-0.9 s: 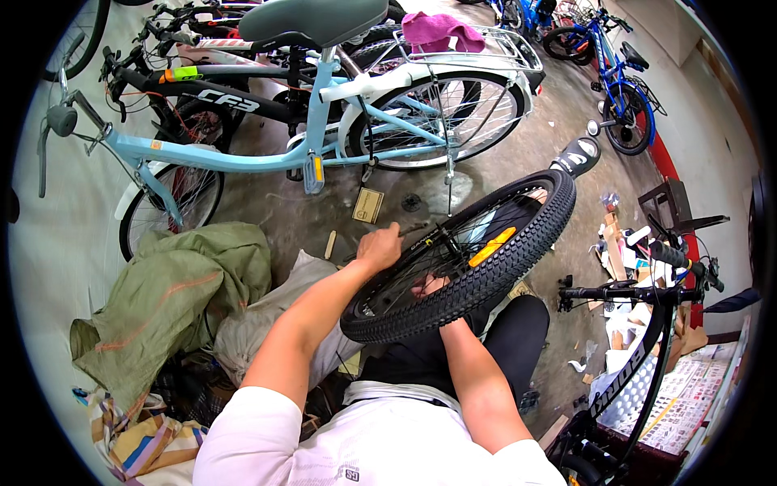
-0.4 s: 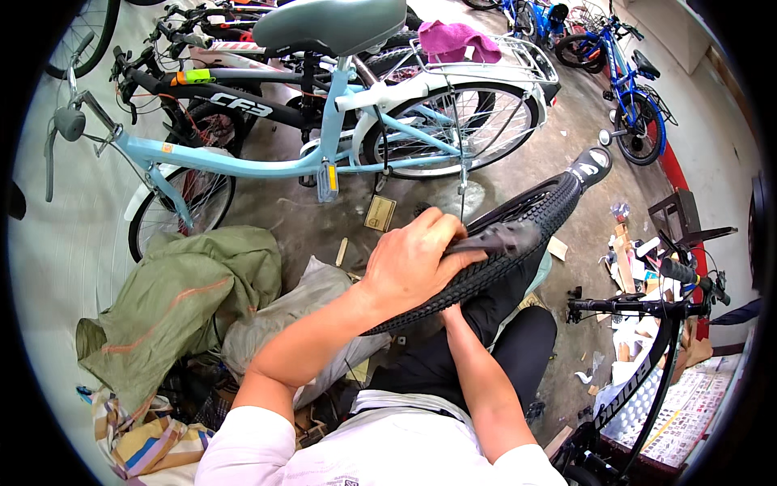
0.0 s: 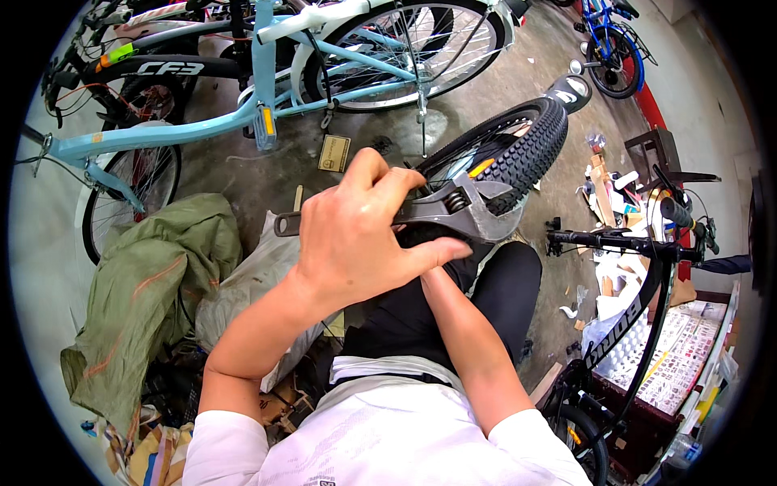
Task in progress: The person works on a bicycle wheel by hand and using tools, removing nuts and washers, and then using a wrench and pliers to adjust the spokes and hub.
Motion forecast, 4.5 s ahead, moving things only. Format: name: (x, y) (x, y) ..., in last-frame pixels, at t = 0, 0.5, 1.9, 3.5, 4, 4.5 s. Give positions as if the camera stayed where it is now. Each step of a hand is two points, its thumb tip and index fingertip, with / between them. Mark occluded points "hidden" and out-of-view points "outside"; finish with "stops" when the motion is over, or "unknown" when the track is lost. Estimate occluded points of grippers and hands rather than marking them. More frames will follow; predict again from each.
black bicycle wheel with orange reflector: (474, 176) (405, 137) (422, 136) (427, 143) (411, 122) (398, 105)
adjustable wrench: (419, 213) (352, 81) (367, 79) (598, 347) (437, 443) (442, 438)
left hand: (447, 246)/(415, 189) (384, 92)/(340, 88) (395, 88)/(357, 83) (368, 51)/(352, 25) unknown
right hand: (398, 215)/(395, 222) (401, 201)/(395, 220) (433, 178)/(423, 187) (630, 351)/(616, 345) (433, 439)/(436, 447) (417, 438)/(429, 432)

